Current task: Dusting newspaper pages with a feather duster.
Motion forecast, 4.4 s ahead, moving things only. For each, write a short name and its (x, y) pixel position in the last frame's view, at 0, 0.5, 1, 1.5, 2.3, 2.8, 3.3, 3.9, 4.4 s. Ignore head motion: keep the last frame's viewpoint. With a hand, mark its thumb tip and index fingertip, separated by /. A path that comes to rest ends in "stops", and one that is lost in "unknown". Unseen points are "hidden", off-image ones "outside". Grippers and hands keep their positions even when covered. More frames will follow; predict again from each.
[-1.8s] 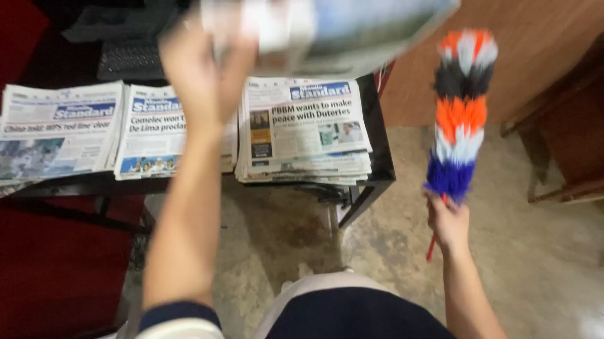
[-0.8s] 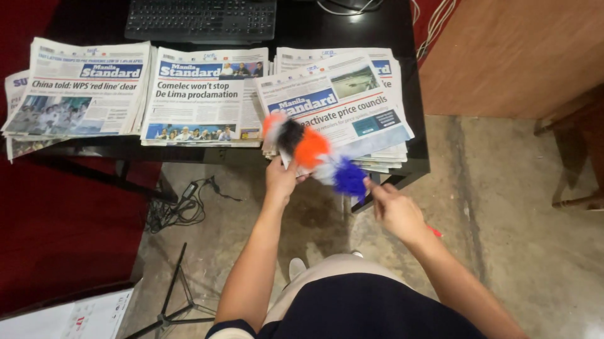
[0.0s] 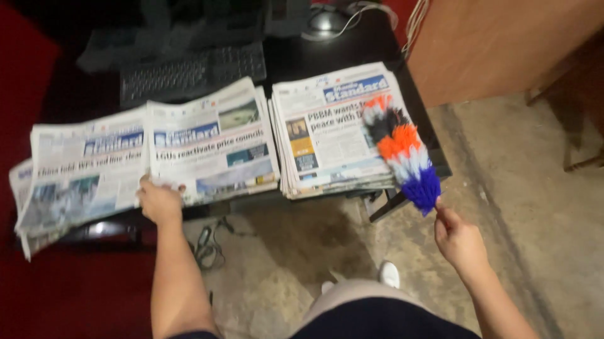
multicolored feather duster with red handle: (405, 155) (388, 165) (385, 165) (372, 137) (344, 140) (390, 125) (388, 124) (387, 124) (421, 122)
Manila Standard newspaper with 'LGUs reactivate price councils' headline: (210, 146) (218, 139) (221, 137) (212, 136) stops
Manila Standard newspaper with 'PBBM wants to make peace with Dutertes' headline: (335, 124) (335, 124) (335, 124) (335, 124) (335, 124) (335, 124) (345, 108) (348, 110) (363, 112)
left hand: (166, 184)/(146, 175) (182, 177)/(170, 170) (183, 179)/(174, 170) (180, 183)/(169, 175) (310, 169)/(292, 154) (312, 150)/(293, 137) (300, 144)/(300, 138) (301, 153)/(302, 135) (319, 158)/(312, 140)
right hand: (438, 221)/(436, 210) (421, 229)/(417, 221) (413, 232)/(408, 217) (403, 199)/(398, 176) (390, 192)/(384, 181) (415, 182)/(409, 167) (414, 182)/(409, 167) (413, 182)/(408, 169) (439, 183)/(437, 173)

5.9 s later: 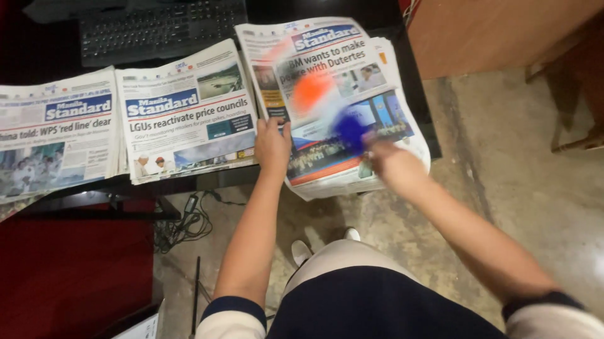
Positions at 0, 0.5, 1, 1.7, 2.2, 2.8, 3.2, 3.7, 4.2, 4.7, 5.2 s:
multicolored feather duster with red handle: (326, 105) (318, 68) (386, 98) (342, 179) (439, 93) (410, 114) (404, 110) (399, 114) (381, 115) (376, 116) (386, 116)
Manila Standard newspaper with 'PBBM wants to make peace with Dutertes' headline: (335, 104) (331, 106) (320, 102) (320, 91) (314, 86) (316, 100) (314, 99) (313, 103) (308, 102) stops
left hand: (289, 126)/(281, 126) (287, 126)/(281, 126) (285, 107)/(270, 98) (275, 104)/(272, 97) (395, 184)/(392, 175) (398, 206)/(403, 197) (384, 205)/(388, 200) (373, 208)/(373, 194) (378, 194)/(369, 186) (378, 203)/(369, 190) (363, 206)/(369, 192)
right hand: (372, 164)/(373, 157) (358, 117)/(355, 108) (404, 165)/(401, 153) (390, 223)/(391, 223) (421, 160)/(426, 163) (397, 188)/(398, 188) (394, 183)/(395, 185) (393, 182)/(391, 185) (379, 191)/(382, 193) (373, 190)/(376, 191) (377, 188)/(383, 191)

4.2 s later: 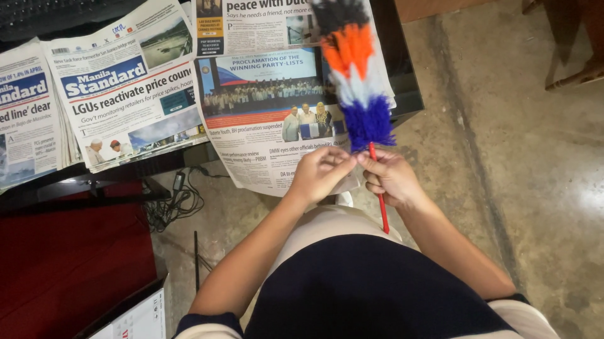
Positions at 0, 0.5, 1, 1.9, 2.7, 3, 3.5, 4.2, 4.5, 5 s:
multicolored feather duster with red handle: (357, 72) (352, 74) (362, 72) (352, 71) (357, 68) (354, 68) (362, 54) (406, 1) outside outside
Manila Standard newspaper with 'PBBM wants to make peace with Dutertes' headline: (274, 61) (271, 62) (272, 64) (262, 72) (265, 74) (263, 76) (265, 74) (245, 91) (248, 83) (264, 67)
left hand: (357, 161)/(349, 153) (357, 171)/(349, 157) (342, 175)/(349, 159) (343, 168)/(342, 154) (338, 162)/(342, 160) (338, 170)/(339, 154) (335, 151)/(334, 150) (92, 135)/(106, 111) (105, 178)/(115, 177) (147, 196)/(150, 202)
right hand: (358, 157)/(362, 159) (352, 157)/(356, 158) (356, 154)/(363, 158) (349, 151)/(356, 154) (361, 144)/(363, 153) (360, 144)/(361, 152) (368, 118)/(365, 133) (387, 79)/(392, 78) (436, 56)/(439, 58) (403, 63)/(410, 61)

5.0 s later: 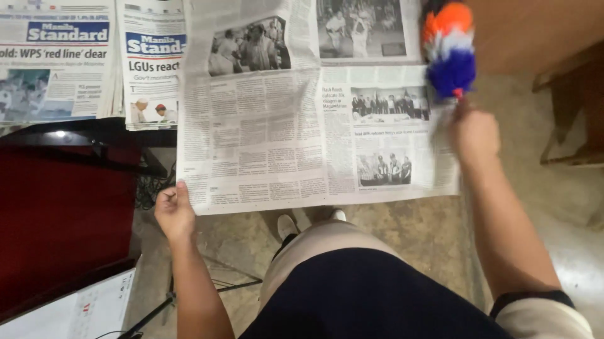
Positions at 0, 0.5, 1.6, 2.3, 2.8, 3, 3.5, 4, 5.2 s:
multicolored feather duster with red handle: (449, 38) (305, 69) (390, 106) (519, 99) (543, 68) (546, 63) (534, 66) (494, 77) (530, 99)
Manila Standard newspaper with 'PBBM wants to make peace with Dutertes' headline: (319, 85) (321, 88) (305, 81) (311, 78) (319, 78) (323, 74) (318, 71) (315, 71) (315, 78)
left hand: (179, 183)/(179, 190) (182, 184)/(183, 191) (172, 180)/(173, 188) (431, 200)/(430, 195) (458, 189)/(457, 168) (473, 177)/(484, 173) (444, 173)/(447, 163) (392, 160)/(384, 137) (423, 168)/(415, 166)
right hand: (456, 112)/(460, 111) (386, 85)/(373, 72) (433, 183)/(435, 165) (451, 176)/(456, 163) (459, 157)/(464, 151) (460, 154)/(465, 149) (441, 155)/(454, 156) (437, 167)/(443, 168) (464, 168)/(461, 177)

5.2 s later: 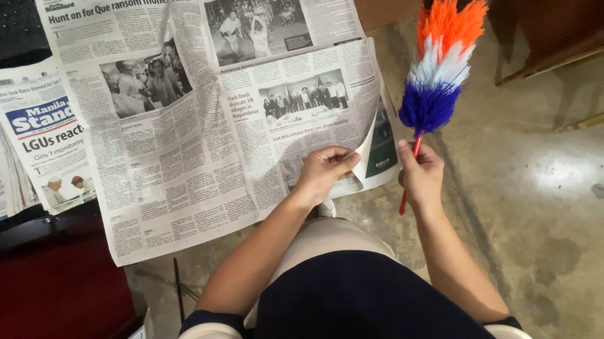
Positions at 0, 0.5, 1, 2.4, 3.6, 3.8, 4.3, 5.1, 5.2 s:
multicolored feather duster with red handle: (444, 55) (387, 38) (331, 63) (311, 55) (388, 49) (416, 44) (438, 19) outside outside
Manila Standard newspaper with 'PBBM wants to make peace with Dutertes' headline: (223, 94) (206, 98) (220, 86) (232, 115) (245, 96) (247, 93) (230, 99) (216, 103) (210, 102)
left hand: (359, 155)/(354, 154) (320, 137)/(326, 134) (98, 242)/(95, 247) (98, 192)/(92, 166) (266, 64)/(232, 42) (258, 59)/(254, 58) (275, 98)/(262, 86) (327, 153)/(314, 93) (359, 212)/(326, 141)
right hand: (402, 141)/(402, 151) (386, 145)/(388, 118) (376, 145)/(370, 127) (364, 120)/(355, 109) (384, 151)/(395, 131) (387, 149)/(405, 128) (393, 138)/(415, 114) (372, 107)/(403, 56) (377, 100)/(396, 42)

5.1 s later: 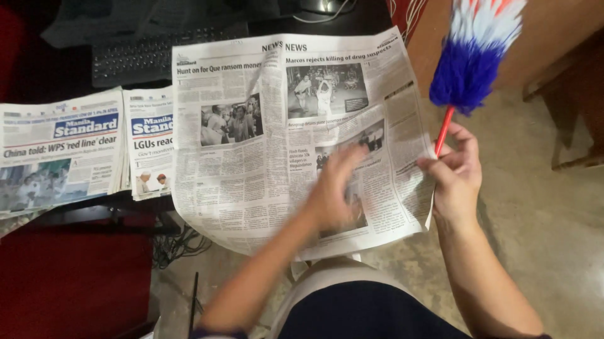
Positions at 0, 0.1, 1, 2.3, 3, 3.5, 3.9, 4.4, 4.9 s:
multicolored feather duster with red handle: (489, 9) (491, 4) (354, 100) (272, 94) (295, 116) (444, 97) (448, 133) (492, 96) (502, 90)
left hand: (377, 196)/(370, 145) (400, 254)/(376, 186) (221, 264)/(234, 249) (291, 264)/(299, 254) (289, 260)/(294, 253) (289, 260)/(297, 255) (363, 258)/(366, 250) (434, 242)/(435, 229) (447, 219)/(443, 214)
right hand: (421, 163)/(451, 125) (426, 158)/(447, 114) (383, 166)/(389, 164) (335, 136)/(329, 130) (358, 156)/(355, 145) (439, 179)/(444, 184) (430, 214)/(436, 208) (443, 200)/(459, 195) (443, 181)/(454, 187)

